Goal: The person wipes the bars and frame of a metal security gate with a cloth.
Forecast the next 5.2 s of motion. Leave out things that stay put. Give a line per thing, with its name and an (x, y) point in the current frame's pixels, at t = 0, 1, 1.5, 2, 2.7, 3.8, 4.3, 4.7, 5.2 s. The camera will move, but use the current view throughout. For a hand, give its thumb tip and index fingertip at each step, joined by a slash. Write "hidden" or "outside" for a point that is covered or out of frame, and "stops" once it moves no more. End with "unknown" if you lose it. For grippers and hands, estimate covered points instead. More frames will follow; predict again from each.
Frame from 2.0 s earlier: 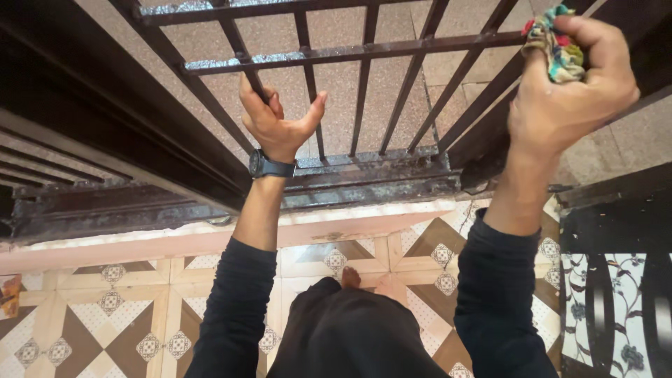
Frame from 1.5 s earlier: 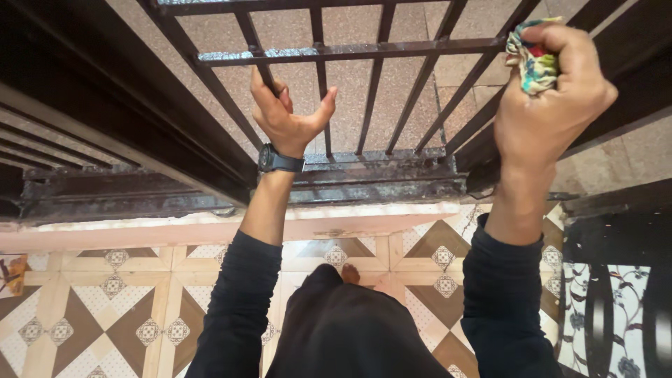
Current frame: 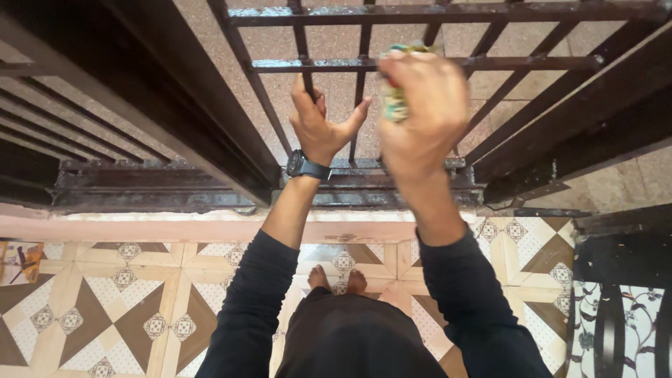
multicolored cloth: (399, 82) (392, 74) (426, 61) (426, 66) (423, 68) (381, 74) (429, 73) (378, 79) (512, 62)
right hand: (393, 72)/(392, 62) (395, 62)/(396, 53) (438, 64)/(428, 49) (436, 58)/(430, 51) (428, 57)/(421, 52) (390, 61)/(380, 54) (440, 62)/(430, 53) (384, 71)/(374, 64) (520, 55)/(508, 51)

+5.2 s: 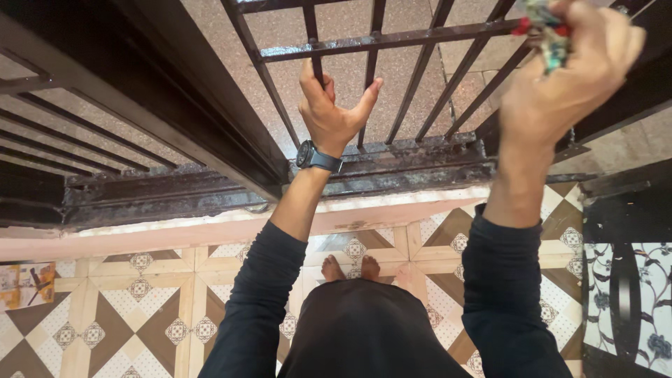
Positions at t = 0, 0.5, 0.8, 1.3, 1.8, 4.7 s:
multicolored cloth: (546, 31) (358, 61) (502, 37) (358, 58) (591, 40) (344, 82)
left hand: (377, 83)/(312, 54) (374, 84)/(312, 53) (378, 85)/(312, 57) (372, 86)/(309, 54) (378, 86)/(314, 57) (339, 70)/(348, 70)
right hand: (554, 23)/(543, 20) (370, 61)/(362, 42) (512, 17)/(504, 17) (375, 60)/(361, 40) (596, 28)/(597, 19) outside

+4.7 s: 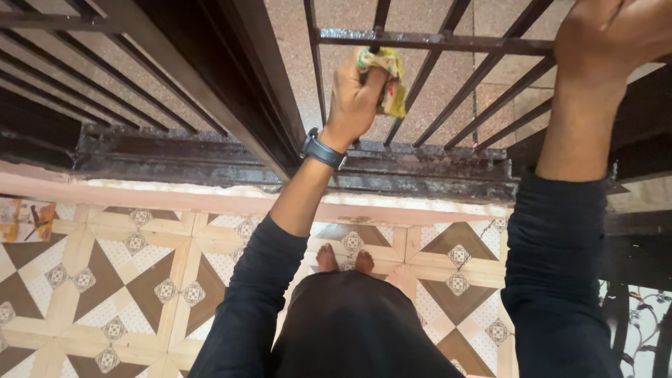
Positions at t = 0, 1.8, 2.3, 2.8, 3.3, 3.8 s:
multicolored cloth: (384, 80) (366, 122) (353, 138) (355, 150) (369, 88) (366, 98)
left hand: (381, 67)/(391, 69) (360, 116)/(360, 94) (348, 143)/(354, 131) (350, 141)/(353, 127) (381, 72)/(377, 60) (367, 84)/(360, 56)

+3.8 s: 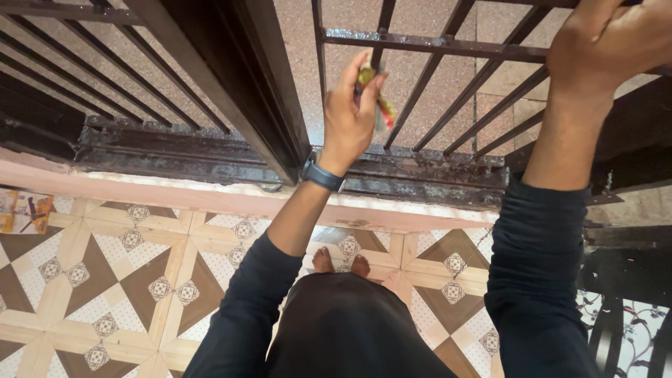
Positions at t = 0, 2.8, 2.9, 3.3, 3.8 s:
multicolored cloth: (375, 94) (363, 133) (372, 115) (397, 71) (373, 108)
left hand: (376, 80)/(370, 51) (361, 131)/(365, 112) (367, 112)/(370, 84) (385, 53)/(384, 33) (377, 103)/(362, 78)

